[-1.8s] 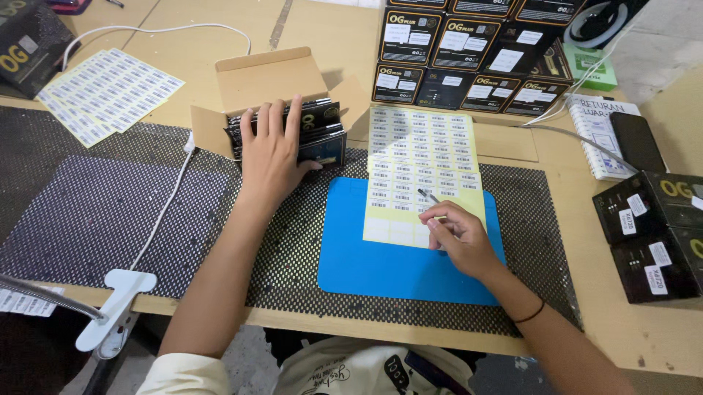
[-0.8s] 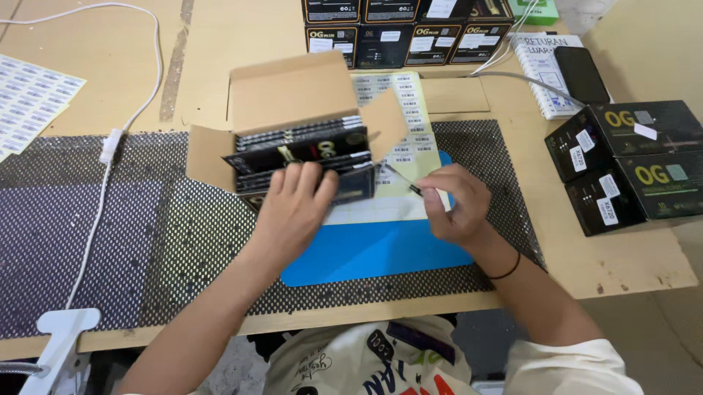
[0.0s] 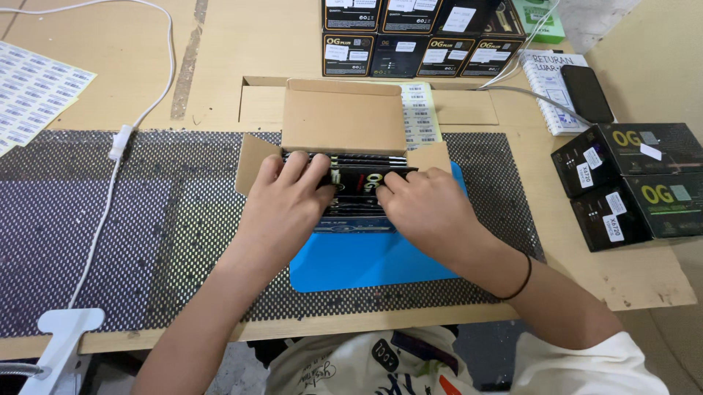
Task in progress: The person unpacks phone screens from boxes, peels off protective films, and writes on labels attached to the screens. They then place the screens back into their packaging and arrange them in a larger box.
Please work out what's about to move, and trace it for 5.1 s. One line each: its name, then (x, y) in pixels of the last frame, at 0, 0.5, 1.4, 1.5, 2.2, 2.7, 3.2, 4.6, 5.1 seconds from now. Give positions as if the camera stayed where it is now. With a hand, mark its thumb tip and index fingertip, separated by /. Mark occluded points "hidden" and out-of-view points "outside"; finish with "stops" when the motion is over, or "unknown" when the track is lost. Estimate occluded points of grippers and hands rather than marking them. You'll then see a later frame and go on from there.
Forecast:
black OG Plus screen box: (343, 184) (345, 185) (346, 185) (344, 185) (351, 191) (350, 190) (350, 190) (243, 17) outside
left hand: (325, 188)/(320, 197) (325, 184)/(322, 187) (220, 129)/(231, 112) (248, 155)/(265, 139) (283, 182)/(301, 174) (330, 217)/(330, 188) (375, 257)/(372, 154) (285, 54)/(234, 12) outside
right hand: (393, 194)/(395, 199) (390, 182)/(383, 182) (488, 145)/(483, 131) (446, 165)/(430, 144) (431, 209)/(401, 184) (390, 212)/(389, 207) (395, 223)/(386, 209) unknown

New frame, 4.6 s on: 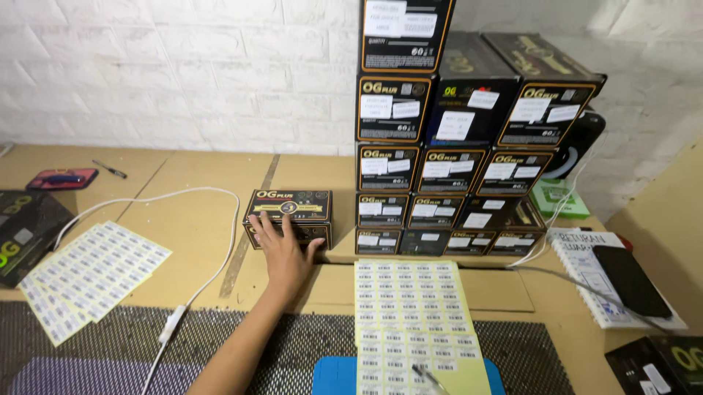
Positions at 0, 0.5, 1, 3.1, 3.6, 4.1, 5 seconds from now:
black OG Plus screen box: (290, 217) (304, 140) (307, 164) (307, 164) (307, 164) hidden hidden
black OG Plus screen box: (518, 232) (518, 232) (518, 232) (515, 218) (613, 249) (420, 349) (372, 391)
left hand: (321, 242)/(284, 214) (326, 164)/(301, 138) (342, 209)/(337, 206) outside outside outside/(416, 346) outside/(381, 362)

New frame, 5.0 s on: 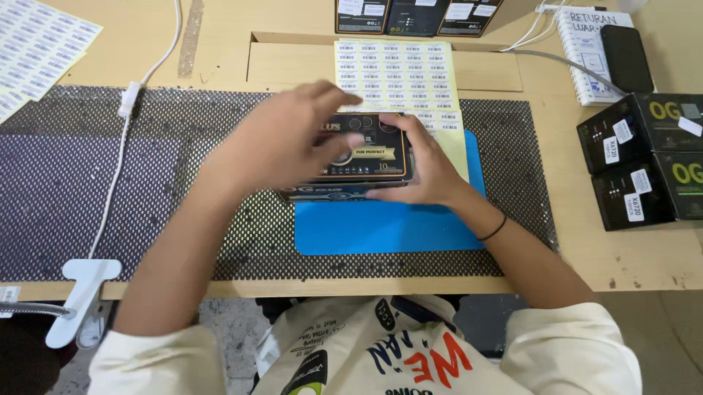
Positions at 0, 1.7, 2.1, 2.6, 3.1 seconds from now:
black OG Plus screen box: (349, 157) (340, 146) (340, 149) (344, 155) (337, 160)
left hand: (364, 140)/(359, 104) (356, 214)/(343, 188) (347, 196)/(308, 157) (294, 174)/(280, 170) (274, 69)/(255, 90)

